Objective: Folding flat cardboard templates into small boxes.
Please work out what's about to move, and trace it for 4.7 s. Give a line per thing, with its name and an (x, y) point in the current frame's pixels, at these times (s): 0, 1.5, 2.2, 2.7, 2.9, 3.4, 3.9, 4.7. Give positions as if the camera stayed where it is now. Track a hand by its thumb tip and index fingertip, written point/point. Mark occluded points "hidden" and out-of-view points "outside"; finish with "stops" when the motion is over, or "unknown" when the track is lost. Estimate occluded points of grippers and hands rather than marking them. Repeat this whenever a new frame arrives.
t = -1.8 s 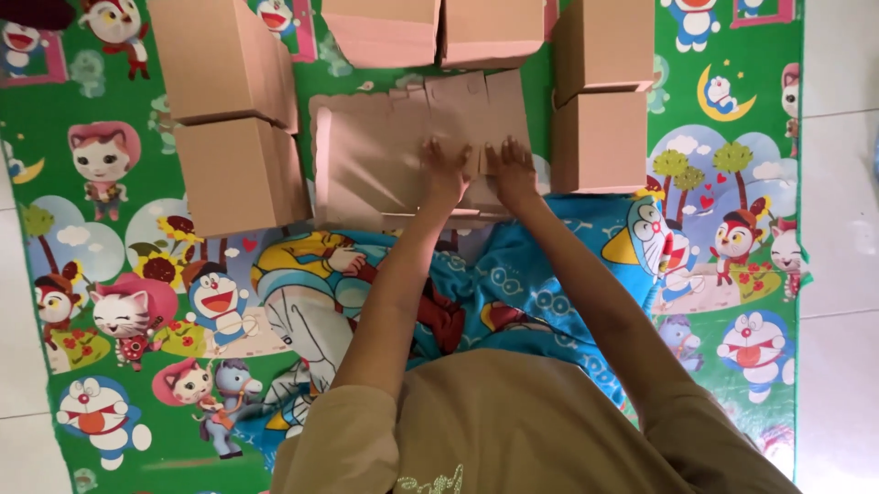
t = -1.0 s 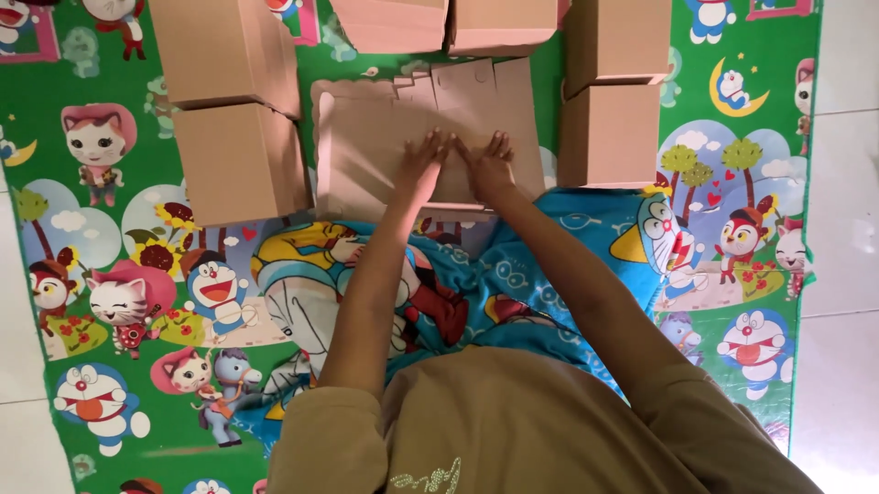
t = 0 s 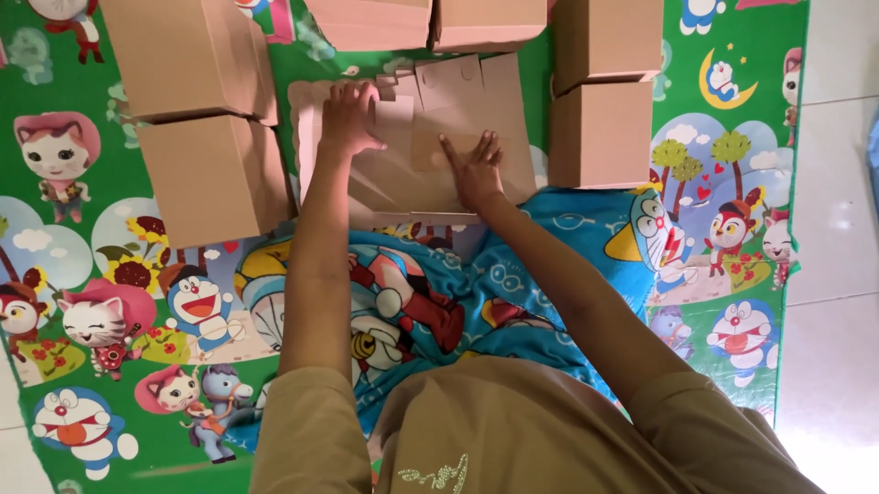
brown cardboard box template: (416, 167) (406, 173) (405, 169) (402, 171) (395, 170) (399, 182) (410, 165) (413, 158)
left hand: (377, 143)/(372, 98) (417, 187)/(403, 135) (415, 169)/(387, 126) (388, 152)/(356, 111) (387, 154)/(335, 106) (363, 154)/(312, 124) (332, 244)/(332, 206) (351, 221)/(332, 216)
right hand: (466, 175)/(443, 135) (463, 169)/(441, 135) (461, 172)/(437, 131) (460, 171)/(435, 132) (460, 172)/(435, 133) (443, 194)/(452, 150) (471, 193)/(468, 175) (400, 215)/(389, 200)

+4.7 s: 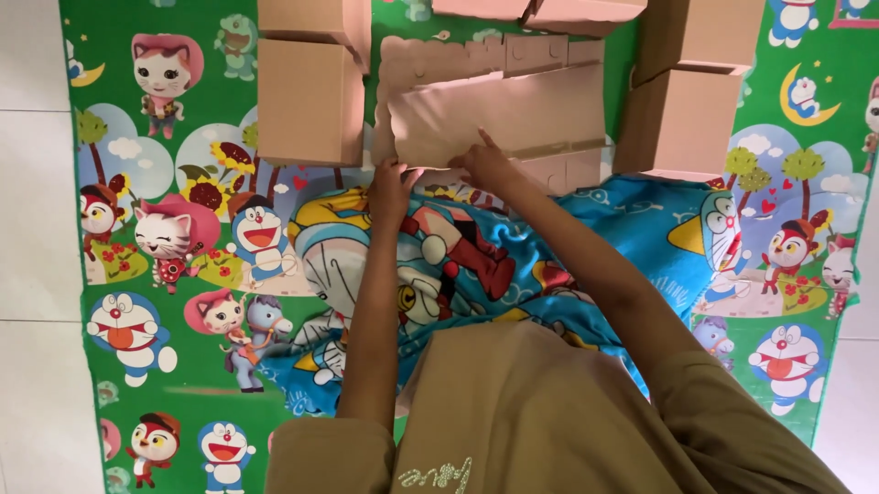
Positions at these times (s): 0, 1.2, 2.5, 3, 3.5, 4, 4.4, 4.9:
brown cardboard box template: (492, 123) (500, 135) (521, 122) (570, 124) (577, 162) (557, 176) (572, 158) (632, 148)
left hand: (424, 172)/(406, 166) (428, 173)/(423, 168) (633, 160)/(632, 150) (592, 152)/(571, 150) (606, 205)/(605, 196) (588, 229)/(576, 195) (605, 226)/(596, 200) (655, 235)/(637, 211)
right hand: (466, 181)/(458, 165) (465, 154)/(466, 158) (572, 163)/(576, 169) (625, 179)/(632, 183) (633, 206)/(642, 207) (639, 225)/(644, 226) (649, 235)/(658, 228) (648, 219)/(673, 221)

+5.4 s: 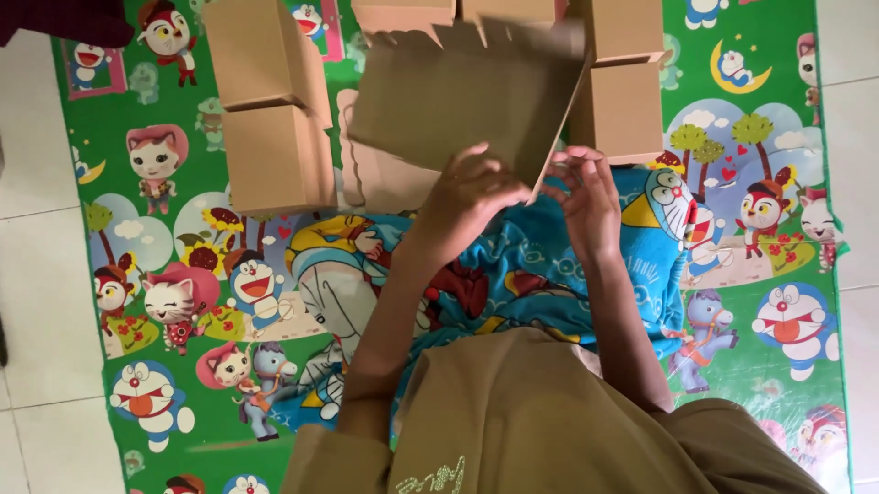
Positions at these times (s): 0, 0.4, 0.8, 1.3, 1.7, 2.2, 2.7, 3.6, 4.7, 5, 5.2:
brown cardboard box template: (470, 103) (427, 142) (430, 137) (457, 146) (454, 148) (461, 142) (467, 139) (460, 156) (459, 157) (459, 165) (461, 166)
left hand: (519, 194)/(518, 193) (440, 220)/(441, 213) (504, 182)/(497, 183) (514, 218)/(503, 214) (508, 215)/(499, 211) (513, 207)/(503, 203) (519, 217)/(509, 210) (490, 174)/(491, 169) (499, 179)/(495, 171) (493, 178)/(493, 172) (505, 186)/(501, 178)
right hand: (588, 162)/(570, 150) (527, 177)/(536, 165) (514, 161)/(511, 161) (518, 206)/(522, 210) (518, 211)/(520, 211) (520, 207)/(519, 204) (515, 185)/(520, 181) (509, 178)/(509, 179) (499, 183)/(500, 180) (497, 180)/(497, 177) (501, 181)/(510, 176)

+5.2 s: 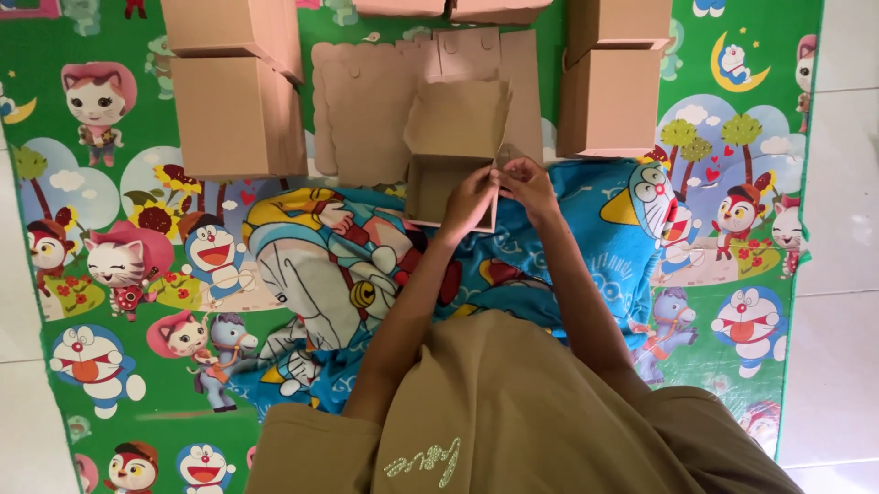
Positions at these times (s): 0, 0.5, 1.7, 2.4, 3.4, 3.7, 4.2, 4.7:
brown cardboard box template: (455, 154) (496, 96) (465, 135) (451, 118) (449, 143) (454, 143) (446, 118) (473, 127)
left hand: (500, 179)/(495, 169) (471, 180)/(484, 162) (528, 168)/(507, 135) (477, 147)/(470, 127) (525, 172)/(496, 124) (518, 179)/(486, 141) (493, 148)/(484, 150) (502, 157)/(498, 149)
right hand: (496, 173)/(504, 168) (557, 156)/(547, 160) (508, 160)/(518, 142) (492, 168)/(504, 128) (516, 143)/(516, 141) (520, 140)/(522, 148) (523, 128)/(522, 129) (513, 139)/(513, 145)

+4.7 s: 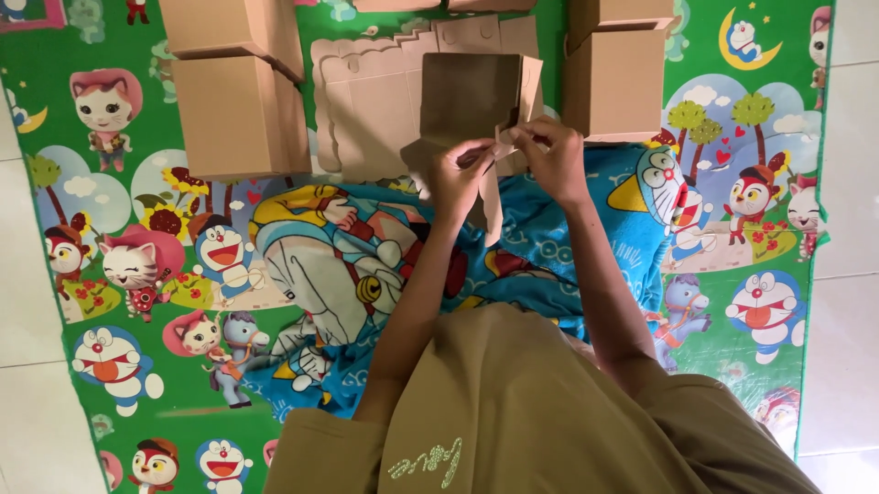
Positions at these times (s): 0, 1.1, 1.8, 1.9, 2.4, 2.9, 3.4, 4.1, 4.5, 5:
brown cardboard box template: (470, 121) (476, 123) (459, 133) (464, 135) (457, 118) (480, 110) (453, 128) (443, 136) (443, 140) (450, 130)
left hand: (500, 150)/(496, 142) (500, 147)/(493, 140) (455, 165)/(455, 169) (444, 171)/(445, 177) (418, 172)/(427, 173) (486, 73)/(473, 60) (498, 133)/(489, 119) (476, 138)/(471, 130) (477, 146)/(467, 144) (482, 144)/(468, 134)
right hand: (511, 131)/(511, 138) (496, 155)/(510, 148) (573, 151)/(570, 147) (571, 121)/(575, 116) (508, 87)/(506, 52) (510, 104)/(513, 97) (505, 111)/(510, 104) (492, 128)/(498, 108) (488, 144)/(486, 129) (482, 148)/(485, 142)

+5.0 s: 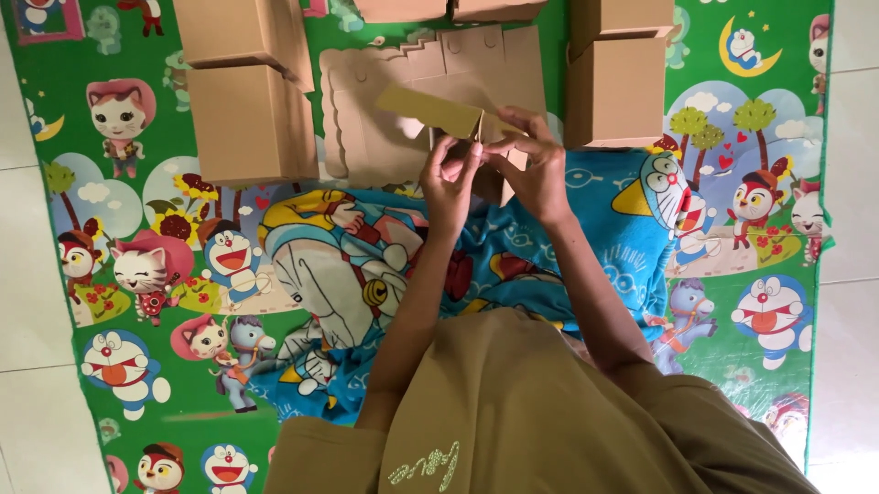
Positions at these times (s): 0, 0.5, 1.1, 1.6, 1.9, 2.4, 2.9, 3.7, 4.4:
brown cardboard box template: (450, 134) (454, 129) (479, 130) (468, 127) (479, 130) (474, 130) (474, 124) (472, 128) (466, 135)
left hand: (482, 148)/(468, 139) (496, 149)/(490, 142) (411, 163)/(412, 133) (440, 183)/(432, 178) (461, 192)/(442, 178) (469, 202)/(465, 198) (478, 200)/(475, 193) (479, 212)/(474, 196) (452, 203)/(460, 196)
right hand: (482, 152)/(485, 146) (481, 158)/(502, 133) (491, 73)/(489, 58) (465, 203)/(482, 210) (481, 194)/(480, 202) (489, 200)/(493, 211) (483, 194)/(486, 197) (484, 206)/(482, 206) (481, 202)/(479, 203)

